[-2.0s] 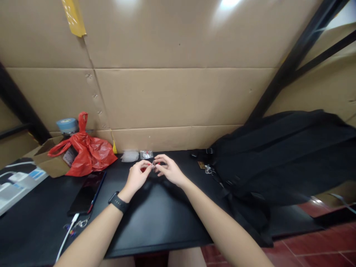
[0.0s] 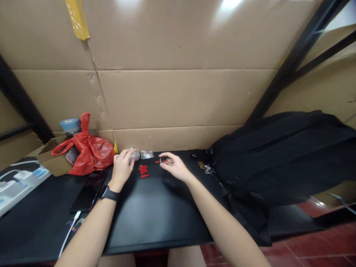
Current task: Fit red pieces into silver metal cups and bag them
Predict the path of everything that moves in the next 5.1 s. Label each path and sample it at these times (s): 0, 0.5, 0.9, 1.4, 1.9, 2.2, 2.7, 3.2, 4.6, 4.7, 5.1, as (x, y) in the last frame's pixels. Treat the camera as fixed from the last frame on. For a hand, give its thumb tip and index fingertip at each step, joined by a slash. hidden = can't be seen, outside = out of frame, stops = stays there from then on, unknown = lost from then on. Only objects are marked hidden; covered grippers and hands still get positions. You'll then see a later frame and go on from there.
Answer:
silver metal cup: (160, 160) (170, 158) (172, 173) (170, 175) (164, 172) (164, 172) (162, 171) hidden (159, 168) stops
silver metal cup: (161, 160) (171, 158) (173, 175) (170, 176) (165, 173) (165, 173) (162, 172) hidden (160, 169) stops
small clear plastic bag: (133, 156) (166, 175) (160, 169) (159, 169) (158, 168) (158, 168) (157, 167) (156, 166) (159, 168) (158, 168) (159, 171)
small red piece: (157, 162) (167, 159) hidden hidden hidden hidden hidden hidden hidden hidden hidden
left hand: (133, 158)/(136, 151) (167, 186)/(164, 186) (165, 189)/(168, 179) (164, 190)/(168, 180) (164, 190)/(168, 181) (164, 190)/(167, 180) (163, 190)/(167, 180) (162, 189)/(165, 178) (152, 170)/(154, 172) stops
right hand: (161, 165)/(159, 158) (170, 162)/(166, 155) (174, 182)/(168, 175) (170, 179)/(170, 176) (167, 176)/(166, 174) (167, 175)/(165, 169) (165, 175)/(163, 173) (163, 171)/(162, 168) (165, 169)/(167, 169) (165, 168)/(166, 167) (165, 176)/(164, 171)

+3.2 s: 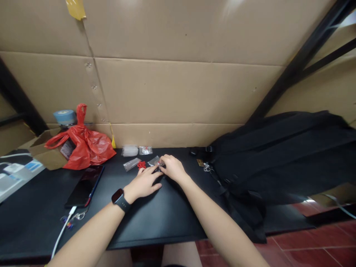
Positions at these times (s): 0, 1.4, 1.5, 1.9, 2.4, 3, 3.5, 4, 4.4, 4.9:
small clear plastic bag: (155, 162) (158, 165) (157, 164) (157, 167) (157, 170) (157, 165) (159, 168) stops
left hand: (160, 185)/(164, 174) (151, 166)/(152, 168) (152, 168)/(153, 168) (151, 168)/(153, 168) (153, 172)/(155, 171) (154, 169)/(152, 172) (153, 167)/(151, 174) (155, 168)/(157, 169) (153, 171)/(154, 170) (154, 170)/(154, 164)
right hand: (162, 167)/(161, 165) (164, 165)/(165, 165) (164, 164)/(165, 164) (164, 172)/(162, 168) (162, 172)/(160, 172) (164, 166)/(165, 170) (165, 167)/(168, 171) (164, 170)/(158, 169) (161, 172)/(157, 169) (165, 169)/(163, 163)

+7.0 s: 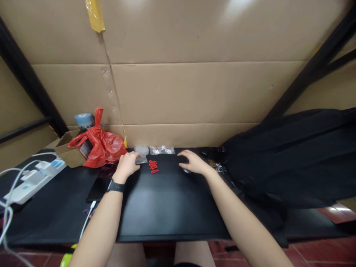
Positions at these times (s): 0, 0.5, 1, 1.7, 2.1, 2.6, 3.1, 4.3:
silver metal cup: hidden (187, 166) (187, 161) (166, 160) (166, 161) (167, 162) (169, 162) (173, 172)
small red piece: hidden hidden hidden (161, 161) (163, 161) (164, 163) (164, 163) (172, 171)
left hand: (138, 166)/(142, 159) (157, 171)/(156, 171) (157, 164)/(156, 166) (162, 162)/(164, 164) (163, 161)/(164, 163) (164, 163)/(164, 165) (166, 170)/(169, 160) (157, 167)/(158, 169)
right hand: (181, 165)/(177, 157) (188, 170)/(184, 161) (188, 165)/(183, 159) (165, 168)/(166, 161) (166, 164)/(167, 163) (168, 164)/(167, 166) (170, 166)/(169, 167) (180, 167)/(179, 166)

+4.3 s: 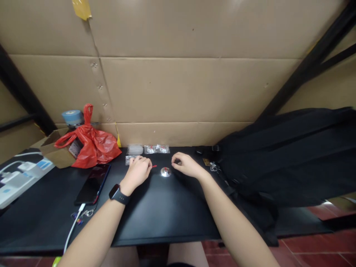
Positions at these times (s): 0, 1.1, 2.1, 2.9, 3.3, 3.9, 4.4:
silver metal cup: (176, 162) (162, 160) (160, 159) (161, 160) (161, 159) (158, 165) (161, 168)
small red piece: (154, 167) (157, 161) (157, 160) (159, 160) (160, 160) (161, 161) (161, 163)
left hand: (150, 167)/(151, 169) (155, 160)/(156, 163) (156, 160)/(158, 161) (157, 161)/(158, 160) (158, 161)/(159, 160) (161, 164)/(161, 161) (160, 166)/(159, 167)
right hand: (174, 166)/(173, 166) (162, 166)/(162, 156) (159, 167)/(162, 156) (159, 170)/(164, 161) (160, 167)/(163, 161) (163, 162)/(162, 164) (164, 163)/(163, 163)

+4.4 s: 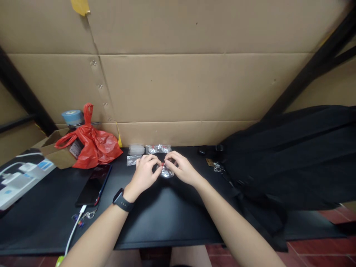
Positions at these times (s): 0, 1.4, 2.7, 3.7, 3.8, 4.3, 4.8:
silver metal cup: (167, 173) (160, 165) (168, 159) (179, 149) (177, 151) (176, 154) (194, 140)
silver metal cup: (164, 169) (159, 165) (166, 159) (177, 149) (175, 151) (174, 154) (192, 140)
small clear plastic bag: (133, 160) (133, 160) (132, 161) (177, 185) (177, 184) (171, 175) (173, 176)
small red piece: hidden (164, 166) (172, 160) (183, 151) (181, 153) (181, 155) (197, 141)
small red piece: (163, 164) (156, 160) (162, 159) (173, 149) (171, 152) (171, 155) (187, 140)
left hand: (162, 167)/(161, 168) (156, 163)/(157, 164) (128, 163)/(126, 167) (168, 179)/(172, 180) (166, 176)/(171, 173) (169, 181)/(171, 183) (172, 185)/(173, 183)
right hand: (166, 164)/(165, 164) (161, 169)/(158, 157) (167, 165)/(165, 154) (177, 155)/(176, 145) (176, 157)/(173, 147) (176, 160)/(171, 150) (189, 148)/(190, 137)

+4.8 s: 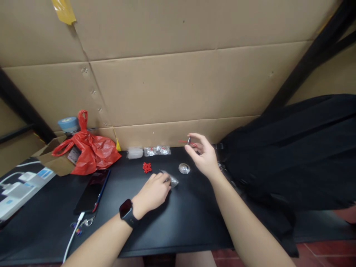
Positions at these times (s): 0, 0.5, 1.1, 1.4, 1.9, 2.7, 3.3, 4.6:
silver metal cup: (189, 141) (173, 163) (178, 176) (170, 177) (164, 168) (162, 169) (163, 165) (179, 152)
silver metal cup: (187, 141) (172, 163) (177, 175) (170, 176) (163, 167) (162, 168) (163, 165) (179, 152)
small clear plastic bag: (170, 179) (166, 170) (165, 170) (163, 169) (163, 171) (162, 168) (163, 165) (179, 152)
small red piece: (193, 142) (180, 163) (180, 178) (173, 175) hidden hidden hidden hidden
small red piece: (183, 142) (170, 166) hidden hidden hidden hidden hidden hidden
left hand: (171, 188)/(172, 187) (171, 189)/(173, 180) (169, 193)/(174, 181) (167, 193)/(175, 184) (165, 188)/(170, 184) (155, 169)/(157, 163) (157, 170)/(157, 170) (139, 163)/(142, 161)
right hand: (185, 149)/(186, 138) (175, 169)/(169, 160) (178, 182)/(178, 180) (176, 179)/(169, 175) (169, 171)/(167, 167) (171, 166)/(174, 170) (168, 167)/(166, 160) (184, 154)/(180, 151)

